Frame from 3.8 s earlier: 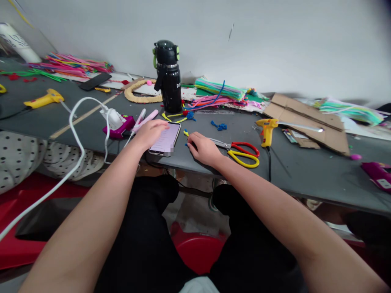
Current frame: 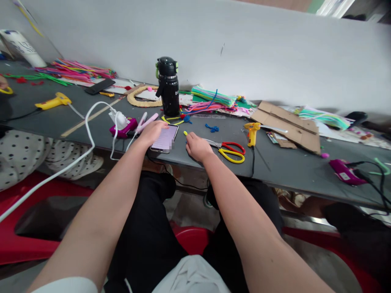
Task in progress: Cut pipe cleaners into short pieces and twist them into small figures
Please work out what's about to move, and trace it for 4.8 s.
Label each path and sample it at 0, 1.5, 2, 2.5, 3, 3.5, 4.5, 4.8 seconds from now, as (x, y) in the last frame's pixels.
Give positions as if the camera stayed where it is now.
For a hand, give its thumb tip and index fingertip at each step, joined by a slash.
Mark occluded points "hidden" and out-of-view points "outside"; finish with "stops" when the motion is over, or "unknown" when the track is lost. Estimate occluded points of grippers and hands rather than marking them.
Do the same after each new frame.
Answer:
left hand: (166, 124)/(169, 126) (155, 151)/(149, 150) (156, 145)/(147, 149) (158, 143)/(146, 148) (158, 143)/(147, 149) (158, 143)/(147, 149) (160, 148)/(149, 150) (160, 146)/(148, 150)

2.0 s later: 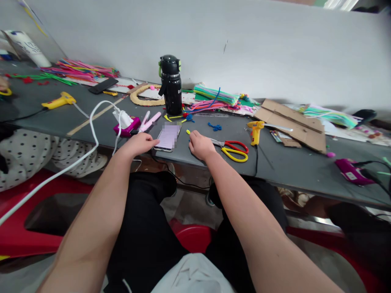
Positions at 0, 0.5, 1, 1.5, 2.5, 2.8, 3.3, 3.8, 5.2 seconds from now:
left hand: (159, 144)/(151, 148) (161, 142)/(149, 147) (161, 142)/(151, 148) (161, 142)/(150, 148) (163, 147)/(152, 148) (163, 145)/(152, 148) (159, 140)/(151, 148) (170, 140)/(156, 142) (163, 144)/(156, 142)

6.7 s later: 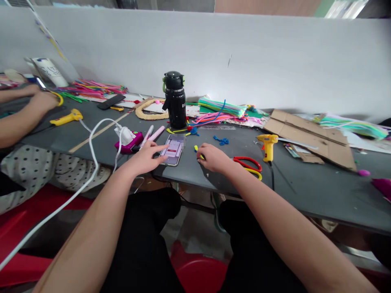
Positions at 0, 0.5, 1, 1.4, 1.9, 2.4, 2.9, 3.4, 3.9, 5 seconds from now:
smartphone in pale green case: (173, 151) (173, 150) (169, 147) (171, 138) (191, 148) (197, 158) (195, 158) (194, 157) (227, 220) (267, 260)
left hand: (168, 157)/(169, 147) (165, 147)/(165, 140) (164, 132)/(168, 130) (157, 126)/(172, 125) (184, 143)/(192, 136) (200, 155)/(202, 146) (198, 157)/(199, 147) (194, 156)/(199, 144) (238, 232)/(233, 208) outside/(301, 278)
right hand: (199, 160)/(198, 159) (190, 153)/(189, 149) (180, 148)/(182, 146) (191, 145)/(194, 140) (195, 160)/(202, 129) (215, 132)/(219, 143) (210, 142)/(210, 141) (211, 150)/(207, 141) (285, 151)/(266, 160) (329, 171)/(304, 178)

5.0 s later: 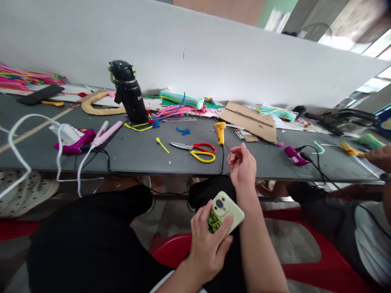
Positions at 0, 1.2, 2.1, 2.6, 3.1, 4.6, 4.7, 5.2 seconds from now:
smartphone in pale green case: (220, 218) (171, 203) (119, 152) (114, 145) (121, 146) stops
short yellow pipe cleaner with coiled tip: (162, 145) (162, 145) (162, 145) (162, 145) (159, 145) (152, 132) (152, 131) (172, 134)
left hand: (223, 235)/(231, 218) (146, 190)/(170, 176) (111, 139)/(125, 140) (115, 134)/(117, 137) (124, 135)/(120, 140) (154, 136)/(153, 139) (155, 135)/(154, 138) (174, 138)/(173, 140)
right hand: (244, 143)/(233, 152) (231, 215)/(240, 193) (226, 197)/(222, 188) (169, 148)/(178, 151) (166, 149)/(166, 150) (160, 140)/(162, 141) (162, 137)/(162, 138) (177, 135)/(173, 132)

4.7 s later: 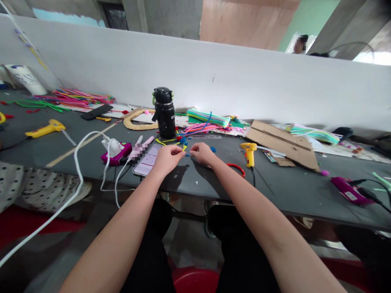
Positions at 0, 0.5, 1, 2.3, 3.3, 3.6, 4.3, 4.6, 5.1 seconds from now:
short yellow pipe cleaner with coiled tip: (185, 149) (205, 154) (207, 157) (209, 158) (209, 160) (203, 155) (190, 153) (185, 156) (185, 156)
small blue pipe cleaner piece: hidden (207, 150) (210, 154) (212, 155) (211, 157) (205, 153) (192, 152) (187, 154) (188, 155)
left hand: (187, 153)/(185, 156) (206, 158)/(203, 159) (210, 156)/(206, 161) (212, 160)/(210, 163) (211, 162)/(209, 164) (207, 157)/(203, 165) (192, 154)/(190, 160) (187, 157)/(184, 161) (187, 158)/(185, 161)
right hand: (190, 154)/(190, 155) (210, 156)/(206, 152) (213, 157)/(213, 155) (215, 158)/(216, 158) (213, 159)/(215, 157) (222, 164)/(223, 164) (230, 175)/(232, 170) (227, 170)/(233, 166) (224, 173)/(231, 170)

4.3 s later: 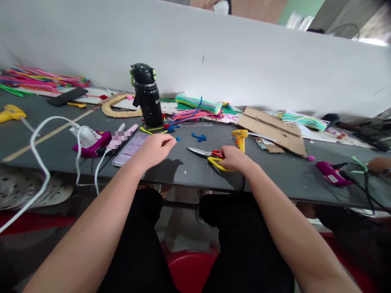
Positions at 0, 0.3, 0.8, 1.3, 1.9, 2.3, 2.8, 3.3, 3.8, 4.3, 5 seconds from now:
short yellow pipe cleaner with coiled tip: (175, 141) (170, 144) (171, 145) (173, 146) (173, 146) (174, 146) (173, 145) (174, 146) (175, 147) stops
small blue pipe cleaner piece: (178, 139) (173, 142) (174, 144) (176, 145) (176, 145) (177, 146) (176, 144) (175, 143) (176, 144) (176, 146) (176, 148)
left hand: (178, 142)/(176, 148) (172, 145)/(170, 150) (172, 146)/(171, 150) (174, 147)/(172, 150) (174, 148)/(172, 151) (175, 148)/(172, 151) (174, 147)/(171, 151) (173, 145)/(168, 154) (173, 146)/(166, 153) (175, 147)/(163, 153) (173, 149)/(163, 155)

